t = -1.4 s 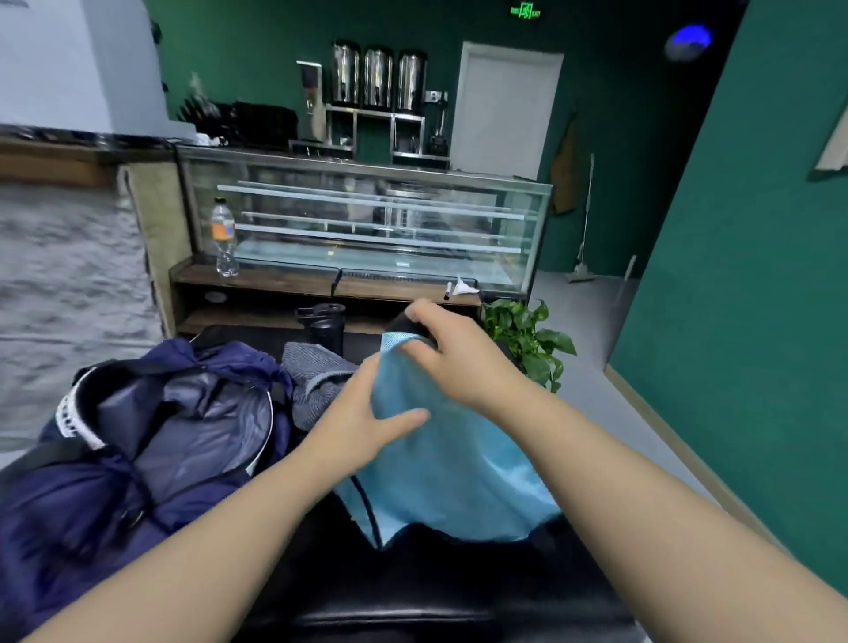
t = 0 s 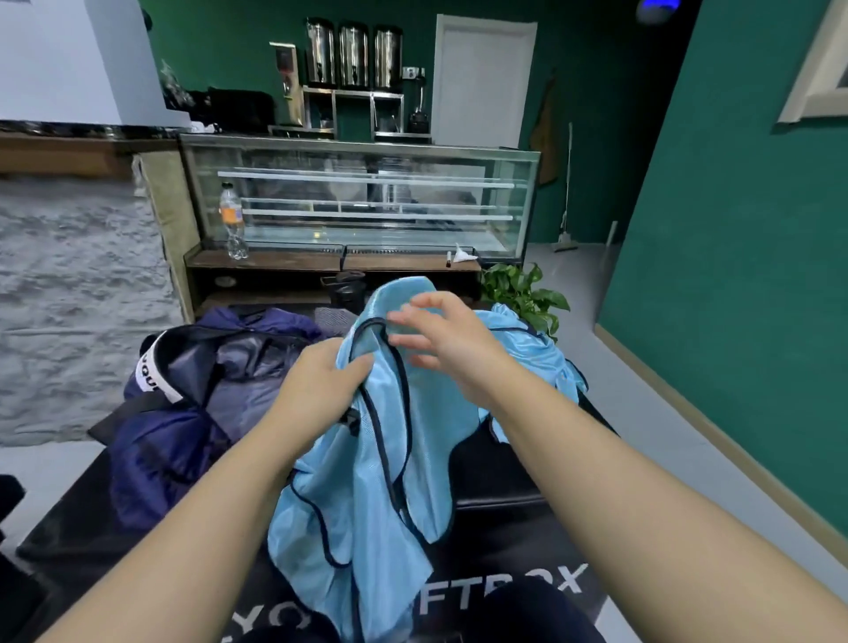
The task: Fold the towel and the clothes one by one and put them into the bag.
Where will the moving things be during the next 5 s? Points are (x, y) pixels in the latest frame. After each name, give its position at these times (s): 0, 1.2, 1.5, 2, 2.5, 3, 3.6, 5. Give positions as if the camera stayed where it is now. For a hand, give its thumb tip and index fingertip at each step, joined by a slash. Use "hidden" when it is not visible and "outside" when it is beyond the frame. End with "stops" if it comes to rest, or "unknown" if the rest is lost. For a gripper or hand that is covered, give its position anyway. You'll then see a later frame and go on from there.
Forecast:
light blue sports vest with black trim: (378, 464) (410, 448) (400, 462) (389, 517) (398, 524) (399, 549) (396, 587) outside
left hand: (371, 355)/(366, 372) (402, 395)/(397, 341) (384, 419)/(377, 284) (349, 477)/(351, 337) (367, 417)/(370, 368) (366, 448)/(381, 424) (378, 406)/(354, 450) (348, 418)/(336, 468)
right hand: (398, 306)/(403, 307) (442, 356)/(399, 316) (451, 369)/(400, 311) (431, 414)/(405, 360) (433, 423)/(409, 381) (443, 425)/(436, 400) (393, 463)/(420, 435) (404, 588)/(400, 603)

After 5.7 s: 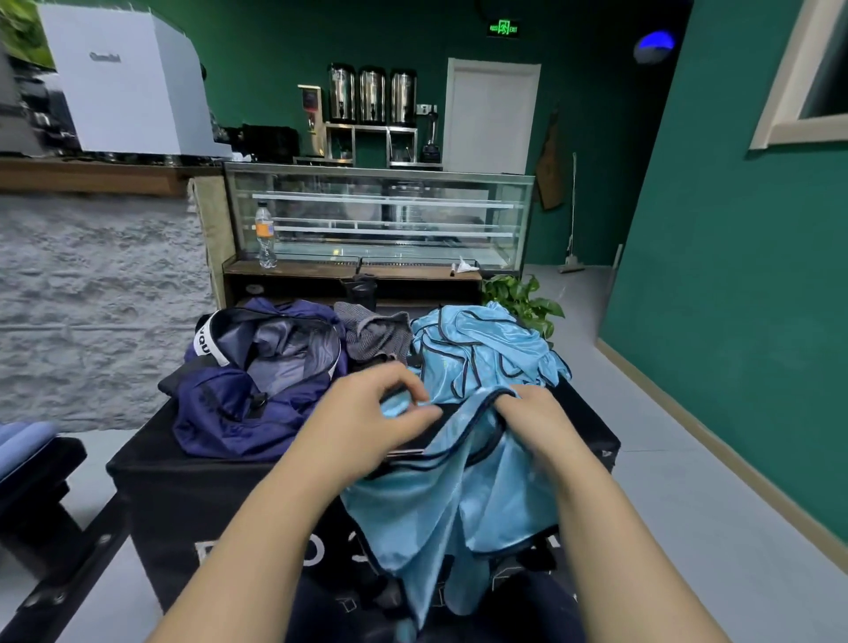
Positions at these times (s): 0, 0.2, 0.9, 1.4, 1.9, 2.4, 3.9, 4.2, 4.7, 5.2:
light blue sports vest with black trim: (450, 497) (488, 507) (409, 499) (375, 458) (394, 439) (371, 368) (376, 395) (371, 396) (377, 397) (386, 406)
left hand: (439, 409)/(424, 406) (488, 476)/(484, 437) (405, 365)/(405, 384) (362, 342)/(349, 334) (367, 343)/(376, 354) (329, 282)/(339, 279) (391, 305)/(378, 307) (380, 310)/(369, 315) (386, 321)/(361, 325) (382, 341)/(363, 346)
right hand: (499, 407)/(497, 410) (473, 397)/(471, 402) (434, 386)/(441, 362) (421, 358)/(421, 358) (415, 356)/(419, 349) (388, 272)/(389, 278) (386, 297)/(374, 301) (385, 303)/(369, 307) (386, 311)/(380, 319) (406, 315)/(395, 322)

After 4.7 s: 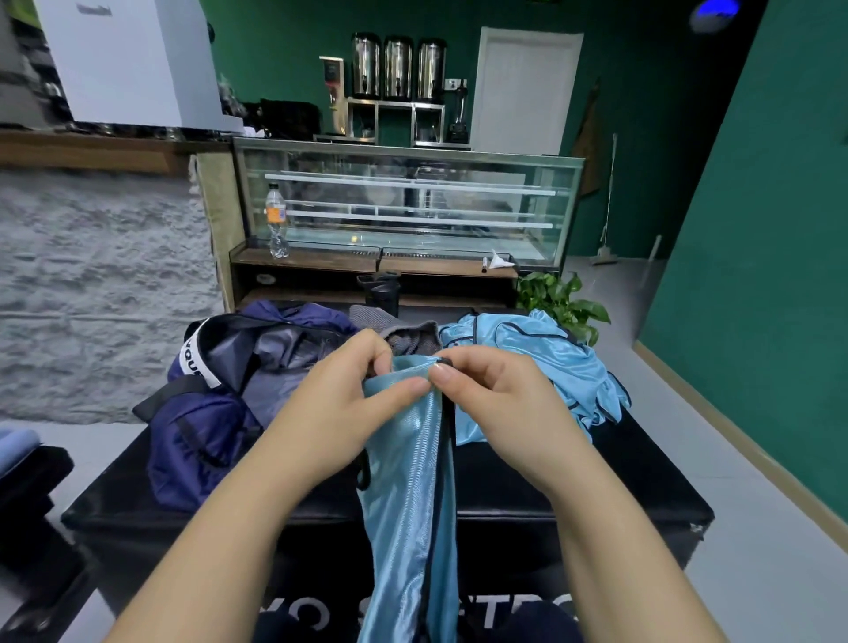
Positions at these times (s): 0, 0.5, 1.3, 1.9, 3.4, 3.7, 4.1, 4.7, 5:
light blue sports vest with black trim: (408, 517) (420, 513) (398, 367) (418, 443) (466, 459) (458, 427) (445, 444) (436, 426) (430, 440)
left hand: (426, 386)/(385, 384) (413, 400)/(385, 407) (415, 243)/(414, 241) (422, 263)/(417, 268) (415, 343)/(418, 336) (422, 330)/(413, 297) (376, 382)/(378, 378) (390, 387)/(399, 371) (379, 411)/(392, 393)
right hand: (424, 366)/(415, 381) (453, 367)/(436, 379) (463, 249)/(443, 252) (434, 246)/(452, 277) (600, 92)/(588, 136) (561, 151)/(556, 181) (482, 292)/(498, 294) (478, 299)/(480, 302) (465, 319)/(473, 322)

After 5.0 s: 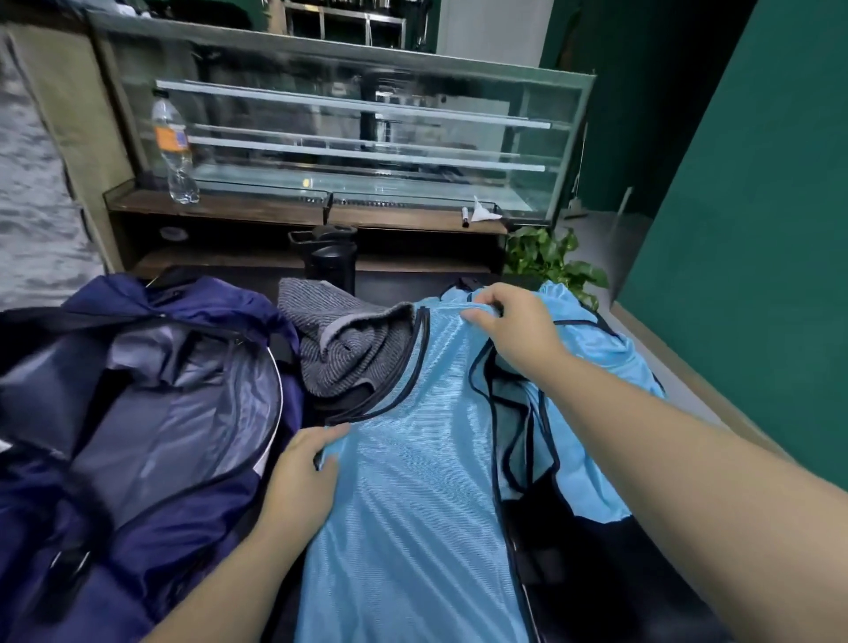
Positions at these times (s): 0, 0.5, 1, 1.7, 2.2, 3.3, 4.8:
light blue sports vest with black trim: (413, 510) (400, 559) (403, 581) (412, 591) (437, 581) (422, 577) (406, 605)
left hand: (327, 458)/(348, 426) (326, 459)/(344, 424) (325, 455)/(340, 422) (347, 453)/(343, 443) (392, 422)/(394, 441) (341, 428)/(357, 435) (320, 481)/(317, 462)
right hand: (464, 306)/(476, 312) (442, 457)/(433, 443) (462, 464)/(454, 430) (473, 483)/(485, 481) (502, 473)/(510, 464) (495, 447)/(495, 450) (485, 483)/(497, 470)

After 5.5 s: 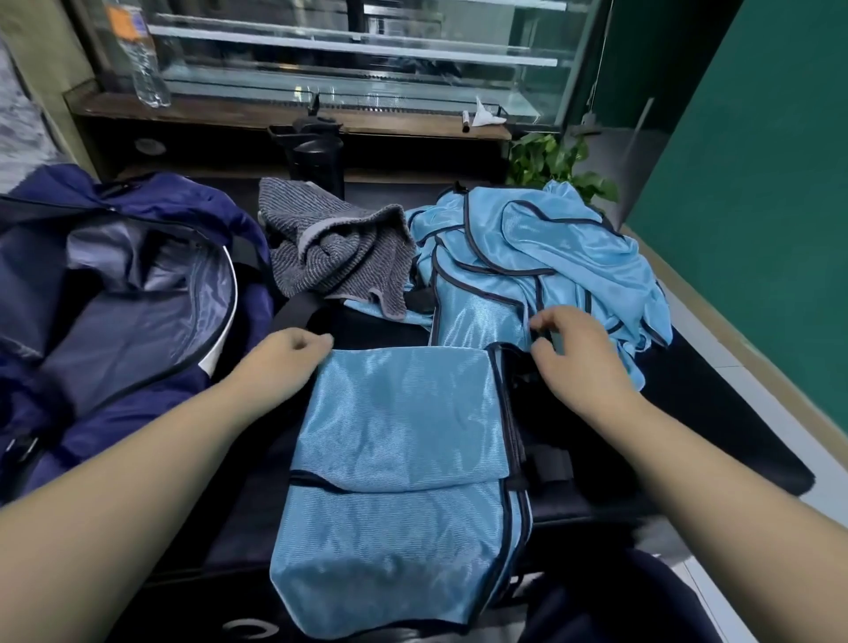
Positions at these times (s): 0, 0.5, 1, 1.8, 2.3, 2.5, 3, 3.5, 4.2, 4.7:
light blue sports vest with black trim: (404, 484) (406, 480) (407, 478) (418, 454) (422, 480) (426, 468) (419, 467) (410, 487) (409, 484) (410, 474)
left hand: (332, 337)/(328, 352) (335, 344)/(337, 354) (346, 372)/(337, 358) (317, 372)/(320, 369) (314, 571)/(359, 552) (351, 455)/(381, 443) (319, 446)/(313, 432) (302, 501)/(317, 495) (296, 538)/(333, 533) (345, 510)/(379, 455)
right hand: (539, 337)/(529, 327) (472, 360)/(474, 349) (477, 381)/(490, 376) (513, 368)/(514, 350) (508, 514)/(504, 492) (448, 528)/(436, 484) (457, 581)/(435, 511) (455, 583)/(441, 520) (476, 507)/(429, 471) (472, 487)/(429, 480)

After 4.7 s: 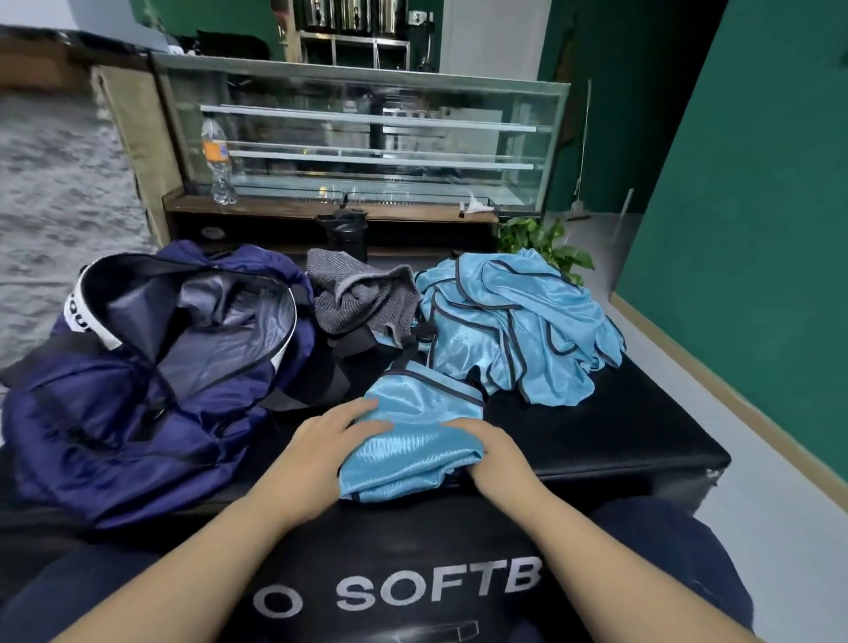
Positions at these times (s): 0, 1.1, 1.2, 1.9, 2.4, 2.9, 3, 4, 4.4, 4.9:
light blue sports vest with black trim: (413, 437) (393, 414) (392, 418) (355, 374) (256, 312) (208, 321) (207, 342) (223, 334) (223, 333) (209, 334)
left hand: (366, 466)/(392, 421) (350, 398)/(349, 414) (349, 403)/(333, 418) (351, 344)/(336, 330) (232, 334)/(232, 326) (160, 308)/(148, 300) (162, 324)/(149, 320) (224, 353)/(243, 333) (232, 354)/(241, 337) (286, 322)/(302, 287)
right hand: (459, 451)/(427, 439) (440, 386)/(464, 409) (443, 387)/(459, 410) (340, 345)/(332, 317) (281, 283)/(292, 283) (224, 321)/(227, 316) (226, 339)/(230, 333) (251, 344)/(254, 328) (249, 350)/(250, 347) (340, 323)/(312, 305)

